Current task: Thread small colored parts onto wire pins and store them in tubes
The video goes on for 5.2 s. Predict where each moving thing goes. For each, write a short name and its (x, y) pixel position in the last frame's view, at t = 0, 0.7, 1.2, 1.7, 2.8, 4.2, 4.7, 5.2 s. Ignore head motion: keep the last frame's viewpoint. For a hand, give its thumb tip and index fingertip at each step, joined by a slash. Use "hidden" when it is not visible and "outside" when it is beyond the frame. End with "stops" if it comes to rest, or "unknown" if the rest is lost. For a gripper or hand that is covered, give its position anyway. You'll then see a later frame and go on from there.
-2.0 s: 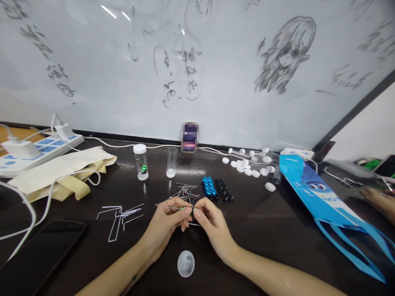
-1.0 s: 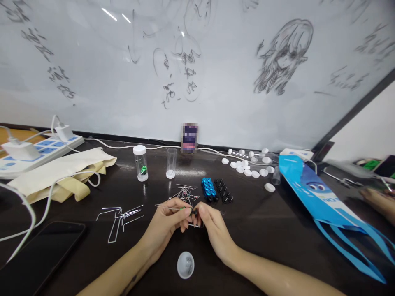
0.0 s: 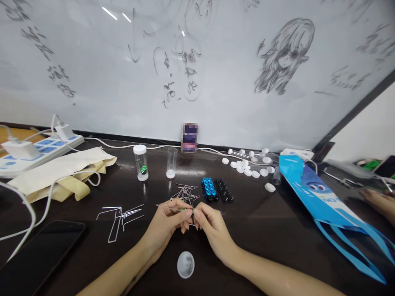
right hand: (194, 210)/(196, 226) (196, 209)/(194, 215) (196, 207)/(198, 226) (205, 204)/(193, 209) (205, 205)/(192, 208) (193, 212)/(193, 212) (195, 210)/(194, 219) (196, 209)/(193, 217)

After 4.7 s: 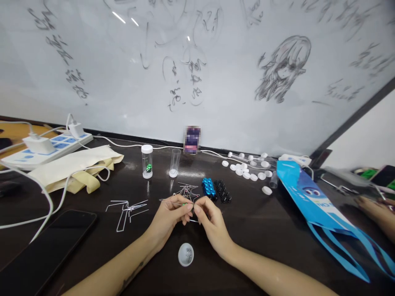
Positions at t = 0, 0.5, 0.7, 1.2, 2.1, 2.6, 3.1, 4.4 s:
right hand: (196, 205)/(195, 214) (197, 205)/(194, 212) (195, 207)/(194, 211) (195, 206)/(194, 215) (195, 209)/(196, 209) (196, 206)/(194, 211) (195, 207)/(194, 215) (199, 204)/(196, 227)

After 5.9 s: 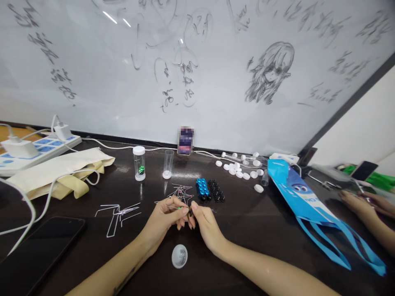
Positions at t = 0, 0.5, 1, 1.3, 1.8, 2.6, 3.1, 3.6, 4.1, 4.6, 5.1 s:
right hand: (193, 202)/(192, 227) (194, 202)/(191, 218) (196, 201)/(189, 216) (197, 201)/(189, 219) (189, 205)/(190, 219) (196, 201)/(190, 211) (199, 200)/(189, 208) (198, 200)/(190, 213) stops

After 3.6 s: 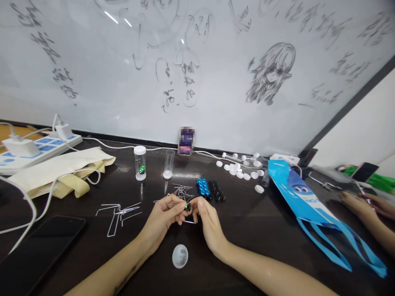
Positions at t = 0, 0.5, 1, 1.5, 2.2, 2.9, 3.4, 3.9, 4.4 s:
right hand: (198, 200)/(191, 213) (194, 202)/(191, 215) (191, 206)/(190, 211) stops

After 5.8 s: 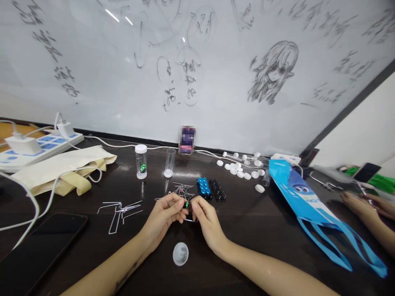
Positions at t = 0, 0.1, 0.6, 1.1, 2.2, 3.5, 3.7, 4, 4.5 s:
left hand: (186, 201)/(186, 204) (185, 200)/(186, 204) (187, 201)/(185, 205) (186, 201)/(185, 205) (185, 200)/(184, 204) (187, 204)/(185, 204) (187, 204)/(184, 204) (187, 203)/(184, 203) (193, 211)/(191, 209)
right hand: (193, 202)/(192, 213) (195, 201)/(192, 209) (198, 200)/(191, 209) (197, 200)/(189, 207) (198, 200)/(189, 203) (199, 199)/(191, 206) (198, 200)/(190, 208) (197, 200)/(190, 212) (193, 203)/(193, 221)

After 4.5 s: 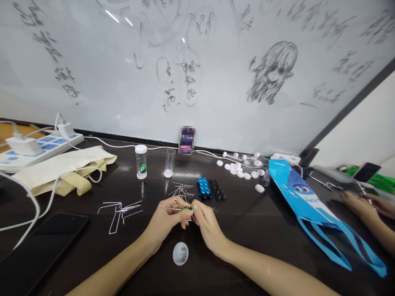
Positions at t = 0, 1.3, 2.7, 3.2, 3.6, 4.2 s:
wire pin with green part: (186, 209) (180, 201) (168, 151) (171, 161) (170, 168) (167, 170)
left hand: (193, 211)/(191, 209) (182, 198)/(189, 194) (165, 183)/(172, 186) (167, 185)/(168, 182) (167, 186)/(168, 183) (169, 187)/(170, 185)
right hand: (193, 203)/(193, 220) (199, 198)/(194, 208) (175, 137)/(169, 142) (175, 147)/(170, 153) (172, 148)/(167, 150) (169, 159)/(169, 157)

